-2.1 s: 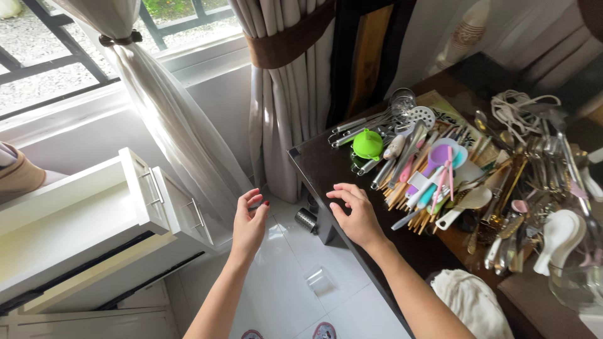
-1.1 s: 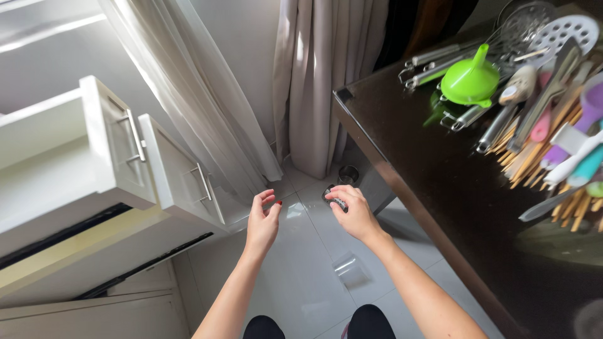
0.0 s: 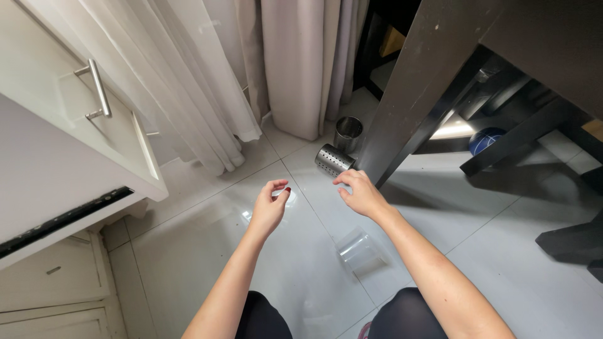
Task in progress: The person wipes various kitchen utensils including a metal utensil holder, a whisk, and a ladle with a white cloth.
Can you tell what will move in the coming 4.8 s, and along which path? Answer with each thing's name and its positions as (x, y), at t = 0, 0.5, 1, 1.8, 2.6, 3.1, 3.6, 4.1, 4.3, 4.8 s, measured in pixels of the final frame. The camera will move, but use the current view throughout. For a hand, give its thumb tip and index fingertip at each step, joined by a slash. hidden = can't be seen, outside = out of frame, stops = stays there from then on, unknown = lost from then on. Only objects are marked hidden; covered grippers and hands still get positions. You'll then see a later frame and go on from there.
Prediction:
perforated steel utensil holder: (334, 161) (334, 161) (334, 161) (330, 145) (310, 154) (293, 177) (291, 182) stops
perforated steel utensil holder: (348, 134) (348, 134) (348, 134) (348, 134) (348, 134) (348, 134) (348, 134) (345, 117) (342, 119) (321, 150)
left hand: (288, 191)/(286, 182) (290, 184)/(290, 176) (289, 178)/(289, 172) (291, 167)/(293, 157) (284, 168)/(285, 158) (282, 168)/(283, 157) (278, 173)/(280, 161) (280, 175)/(281, 164) stops
right hand: (341, 191)/(335, 184) (339, 202)/(335, 196) (329, 191)/(325, 183) (327, 158)/(335, 155) (309, 162)/(308, 158) (297, 195)/(293, 190) (331, 135)/(338, 114) (345, 141)/(340, 132) (341, 145)/(335, 135) (330, 182)/(319, 167)

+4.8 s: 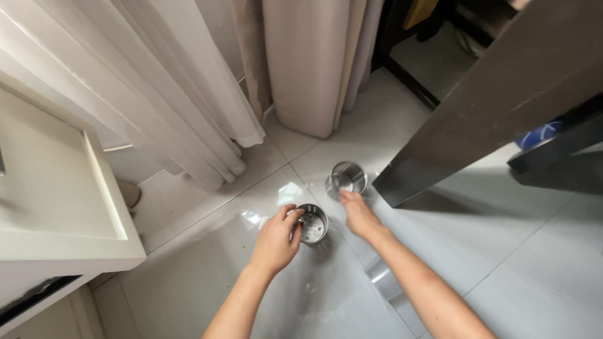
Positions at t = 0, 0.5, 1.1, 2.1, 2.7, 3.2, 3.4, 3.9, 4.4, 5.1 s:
perforated steel utensil holder: (311, 224) (311, 224) (311, 224) (311, 224) (308, 213) (299, 223) (285, 219) (223, 192) (39, 30) hidden
perforated steel utensil holder: (346, 181) (344, 214) (339, 228) (339, 228) (341, 207) (329, 209) (314, 204) (248, 164) hidden hidden
clear plastic container: (384, 279) (384, 279) (382, 272) (279, 251) (247, 233) (213, 220) (198, 190) (145, 143) hidden hidden
left hand: (299, 228)/(301, 212) (301, 237)/(303, 222) (299, 250)/(304, 234) (285, 244)/(279, 240) (259, 237)/(254, 237) (221, 226)/(218, 223) (213, 216)/(208, 210) (174, 187)/(165, 185) outside unknown
right hand: (357, 214)/(342, 195) (362, 243)/(341, 223) (385, 265)/(391, 239) (310, 220)/(299, 208) (317, 237)/(319, 223) (309, 231)/(312, 219) (298, 224)/(305, 216) (239, 200)/(245, 191) (115, 110)/(136, 93) unknown

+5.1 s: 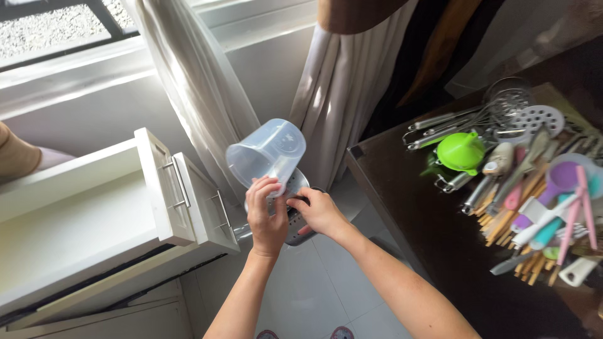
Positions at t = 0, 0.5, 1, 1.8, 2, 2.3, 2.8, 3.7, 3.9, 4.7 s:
perforated steel utensil holder: (292, 190) (321, 170) (422, 192) (441, 220) stops
perforated steel utensil holder: (301, 224) (343, 216) (470, 232) (490, 238) (500, 245) (489, 247) (486, 263) stops
clear plastic container: (267, 154) (263, 144) (358, 154) (445, 166) (448, 168) (449, 163) (522, 176) outside outside outside
left hand: (282, 191)/(278, 186) (292, 187)/(286, 176) (367, 202)/(371, 190) (449, 211)/(457, 201) (452, 212)/(459, 202) (453, 206)/(461, 196) (507, 219)/(525, 214) outside outside outside
right hand: (290, 200)/(291, 203) (338, 185)/(334, 184) (433, 209)/(428, 206) (454, 243)/(452, 243) (470, 258)/(470, 222) (466, 265)/(467, 265) (539, 271)/(559, 264) outside outside outside

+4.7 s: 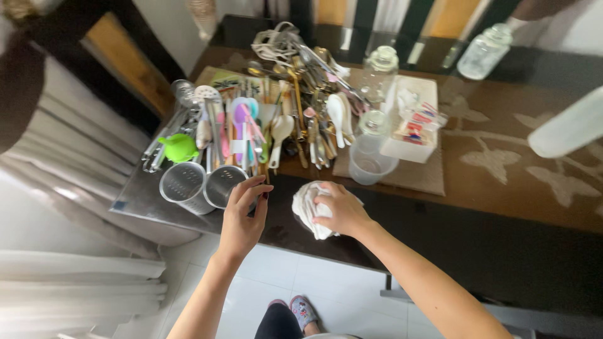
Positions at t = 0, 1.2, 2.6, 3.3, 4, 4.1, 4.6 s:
perforated steel utensil holder: (227, 188) hidden (235, 175) (147, 181) (143, 174) (142, 175) (98, 171)
white cloth: (316, 209) (218, 193) (241, 212) (179, 193) (162, 223) (164, 222) (147, 209)
left hand: (264, 197)/(268, 187) (147, 195)/(150, 183) (146, 204)/(148, 189) (104, 208)/(125, 161) (86, 164)/(131, 156) (86, 161)/(130, 153) (21, 168)/(68, 149)
right hand: (317, 220)/(316, 204) (228, 215)/(215, 187) (231, 210)/(245, 193) (194, 147)/(174, 158) (134, 187)/(126, 174) (131, 187)/(122, 173) (146, 200)/(126, 173)

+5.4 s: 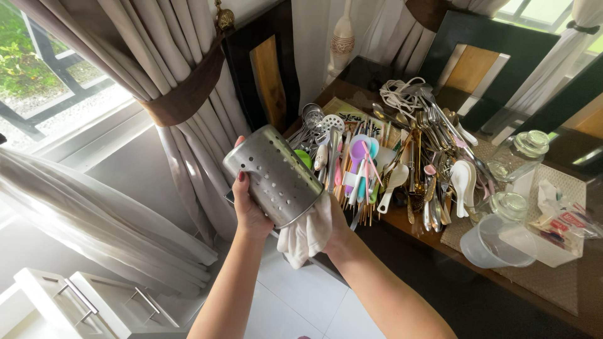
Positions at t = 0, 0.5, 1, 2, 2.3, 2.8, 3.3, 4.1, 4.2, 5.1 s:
perforated steel utensil holder: (274, 176) (285, 182) (284, 180) (293, 187) (293, 192) (288, 191) (290, 189) (293, 194) (292, 197) (315, 190)
white cloth: (306, 233) (286, 252) (300, 244) (300, 254) (302, 250) (298, 254) (313, 254) (304, 259) (304, 259) (337, 249)
left hand: (242, 179)/(245, 147) (253, 173)/(277, 165) (252, 175)/(263, 162) (261, 178)/(282, 170) (260, 183)/(262, 162) (248, 183)/(279, 171) (246, 183)/(274, 169) (255, 186)/(284, 177) (254, 186)/(280, 175) (263, 185)/(304, 178)
right hand: (299, 193)/(288, 189) (277, 201)/(277, 181) (294, 191)/(286, 183) (296, 202)/(294, 194) (288, 214)/(289, 195) (281, 214)/(285, 190) (302, 198)/(304, 186) (298, 211)/(300, 196) (293, 224)/(295, 206) (337, 228)/(333, 200)

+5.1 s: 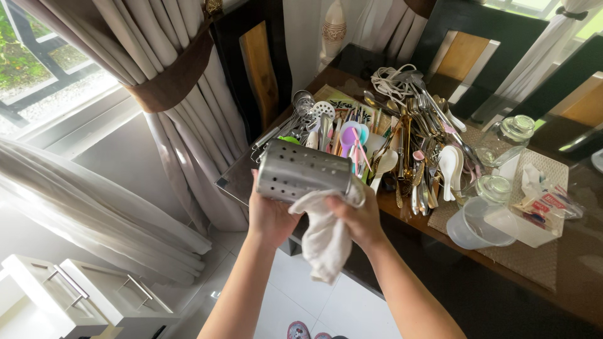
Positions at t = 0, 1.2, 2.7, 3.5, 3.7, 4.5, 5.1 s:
perforated steel utensil holder: (304, 174) (311, 170) (299, 199) (298, 168) (286, 157) (280, 172) (305, 199)
white cloth: (326, 231) (385, 155) (323, 199) (316, 228) (302, 221) (283, 149) (341, 206)
left hand: (252, 169)/(294, 162) (262, 178)/(285, 169) (296, 189)/(307, 194) (249, 167)/(267, 154) (234, 165)/(258, 150) (251, 178)/(277, 158) (293, 197)/(300, 198)
right hand: (326, 210)/(322, 183) (404, 181)/(397, 155) (316, 173)/(303, 162) (328, 176)/(313, 160) (314, 198)/(318, 162) (282, 183)/(277, 173) (312, 169)/(304, 160)

